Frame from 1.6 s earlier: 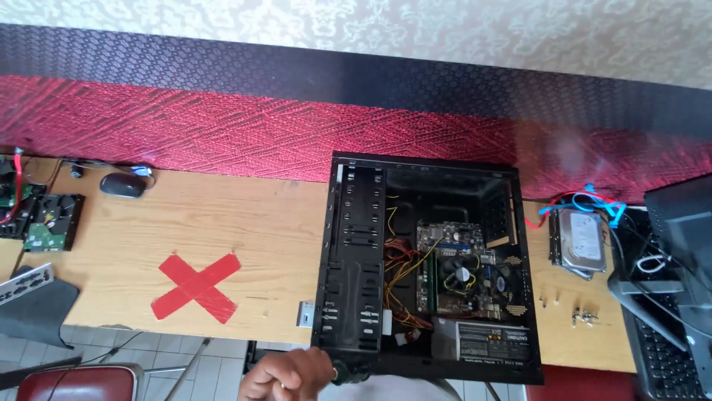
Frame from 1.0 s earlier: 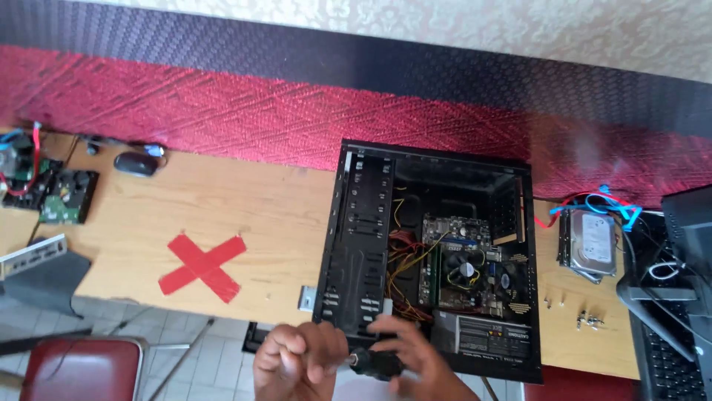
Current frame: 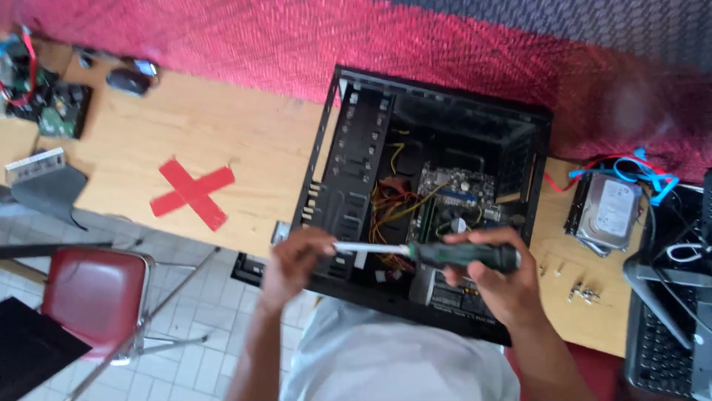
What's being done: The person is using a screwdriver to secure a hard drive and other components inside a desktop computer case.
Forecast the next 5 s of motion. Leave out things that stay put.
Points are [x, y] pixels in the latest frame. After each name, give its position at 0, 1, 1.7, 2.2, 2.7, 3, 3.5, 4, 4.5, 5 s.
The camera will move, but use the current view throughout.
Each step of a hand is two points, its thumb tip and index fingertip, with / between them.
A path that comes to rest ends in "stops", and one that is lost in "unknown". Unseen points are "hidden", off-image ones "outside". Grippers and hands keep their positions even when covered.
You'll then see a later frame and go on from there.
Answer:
screwdriver with dark green handle: [425, 253] [361, 254] [308, 241] [278, 220] [276, 226] [261, 228] [255, 234] [265, 225] [277, 215] [258, 234]
left hand: [327, 249]/[336, 247] [294, 238]/[301, 242] [292, 243]/[297, 238] [285, 243]/[296, 234] [284, 240]/[282, 239] [306, 250]/[297, 243] [308, 249]/[299, 235] [310, 249]/[297, 232] [307, 246]/[295, 238] [304, 244]/[298, 229]
right hand: [469, 270]/[469, 242] [357, 265]/[362, 244] [300, 261]/[299, 235] [262, 240]/[266, 210] [258, 247]/[265, 216] [246, 244]/[245, 215] [244, 254]/[236, 215] [269, 243]/[240, 208] [257, 235]/[269, 206] [275, 250]/[241, 220]

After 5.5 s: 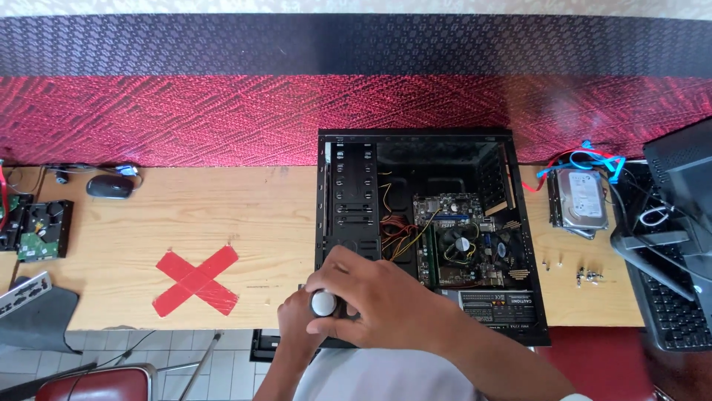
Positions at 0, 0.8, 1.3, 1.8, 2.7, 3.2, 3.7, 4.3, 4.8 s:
screwdriver with dark green handle: [324, 303] [321, 295] [323, 296] [318, 297] [319, 302] [324, 306] [323, 305] [325, 288] [328, 280]
right hand: [312, 331]/[312, 294] [327, 310]/[308, 282] [313, 321]/[308, 288] [319, 311]/[305, 292] [335, 314]/[298, 291] [312, 332]/[321, 294] [332, 318]/[305, 295] [315, 313]/[318, 281] [345, 306]/[304, 284]

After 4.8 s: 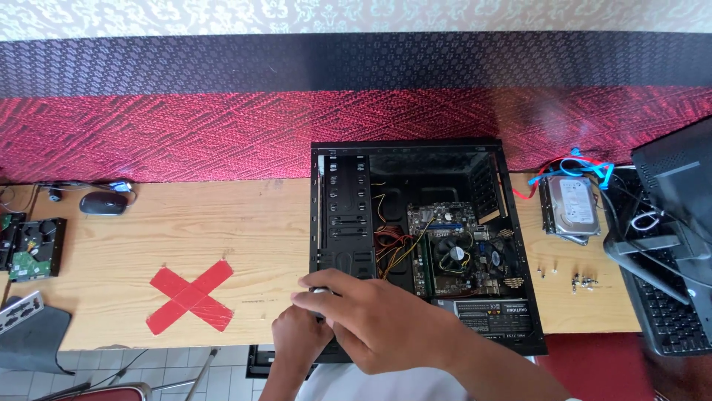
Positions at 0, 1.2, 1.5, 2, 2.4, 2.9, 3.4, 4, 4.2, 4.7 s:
screwdriver with dark green handle: [318, 296] [307, 317] [304, 315] [308, 306] [308, 309] [310, 312] [303, 314] [312, 322] [311, 309] [312, 318]
right hand: [335, 323]/[294, 301] [324, 328]/[283, 309] [307, 329]/[287, 303] [326, 317]/[289, 291] [325, 321]/[288, 297] [302, 338]/[304, 301] [318, 323]/[285, 301] [297, 352]/[307, 301] [297, 341]/[301, 301] [327, 329]/[289, 307]

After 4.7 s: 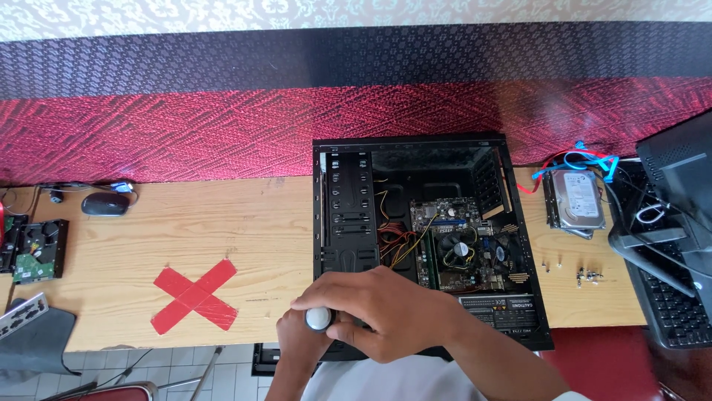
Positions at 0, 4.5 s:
right hand: [334, 328]/[295, 307] [313, 340]/[308, 310]

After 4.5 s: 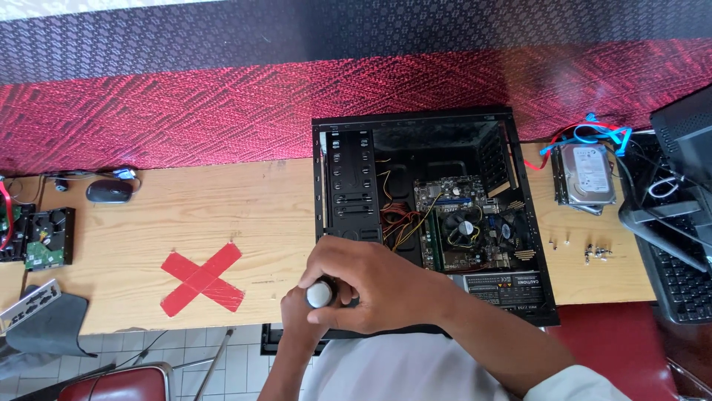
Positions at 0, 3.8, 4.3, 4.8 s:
screwdriver with dark green handle: [320, 294] [314, 287] [317, 291] [316, 280]
right hand: [313, 318]/[307, 288] [332, 291]/[294, 274] [311, 317]/[306, 284] [319, 300]/[295, 265]

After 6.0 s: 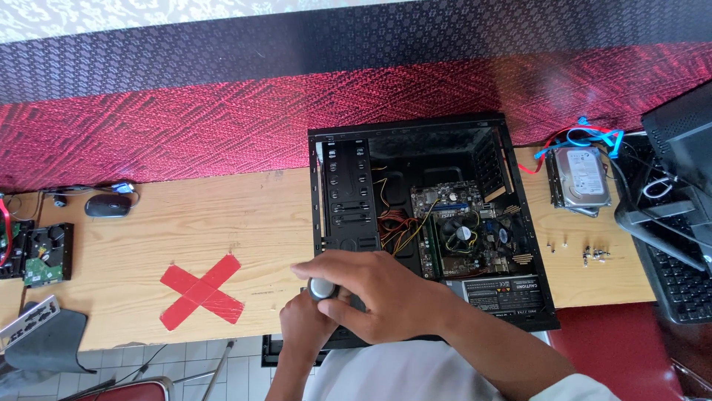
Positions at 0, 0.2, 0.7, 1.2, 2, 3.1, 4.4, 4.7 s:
screwdriver with dark green handle: [323, 287] [319, 300] [325, 309] [317, 308] [329, 280] [429, 294] [536, 265] [611, 231]
left hand: [336, 302]/[320, 301] [332, 307]/[321, 305] [331, 306]/[320, 302] [330, 306]/[320, 300] [334, 303]/[326, 297] [325, 317]/[339, 299] [545, 327]/[595, 307] [469, 286]/[465, 251]
right hand: [326, 304]/[294, 269] [330, 312]/[294, 278] [303, 341]/[319, 289] [334, 320]/[293, 298] [318, 302]/[328, 272] [414, 335]/[429, 326] [533, 291]/[530, 270] [575, 256]/[592, 247]

